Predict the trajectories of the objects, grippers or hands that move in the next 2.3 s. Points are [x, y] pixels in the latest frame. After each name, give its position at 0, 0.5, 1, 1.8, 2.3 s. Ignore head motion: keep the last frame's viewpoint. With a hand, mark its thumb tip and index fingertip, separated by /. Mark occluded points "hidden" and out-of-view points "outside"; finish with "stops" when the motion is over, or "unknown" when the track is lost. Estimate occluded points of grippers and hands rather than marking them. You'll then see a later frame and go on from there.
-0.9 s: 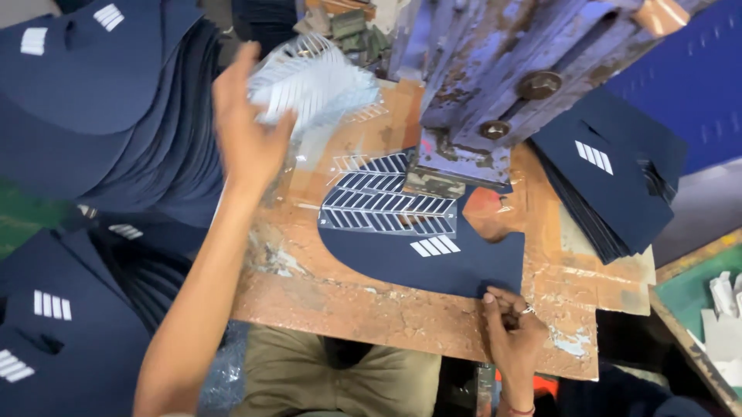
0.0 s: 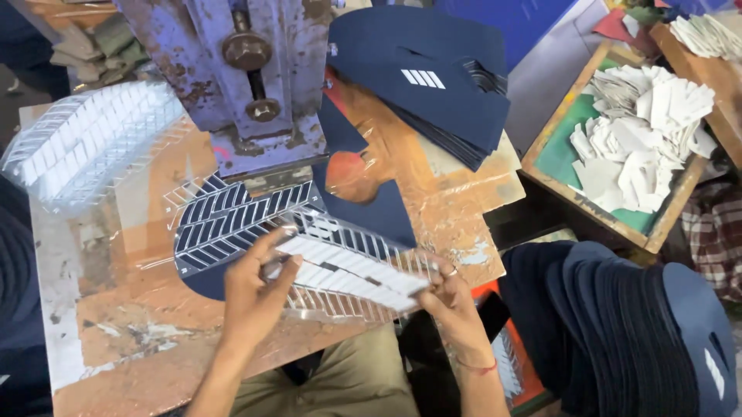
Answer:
navy shoe upper with clear chevron film attached: [313, 226] [296, 227] [173, 331] [148, 345] [148, 345]
clear transfer sheet with white stripes: [348, 272] [456, 232] stops
navy shoe upper with white stripe logo: [429, 70] [429, 70] [508, 56] [307, 234] [310, 219]
left hand: [300, 260]/[291, 227] [277, 206]/[251, 169] [147, 328]/[72, 296] [286, 221]/[227, 172] [285, 199]/[226, 162]
right hand: [447, 291]/[424, 257] [439, 158]/[470, 108] [526, 66]/[524, 63] [335, 212]/[338, 165] [332, 194]/[334, 152]

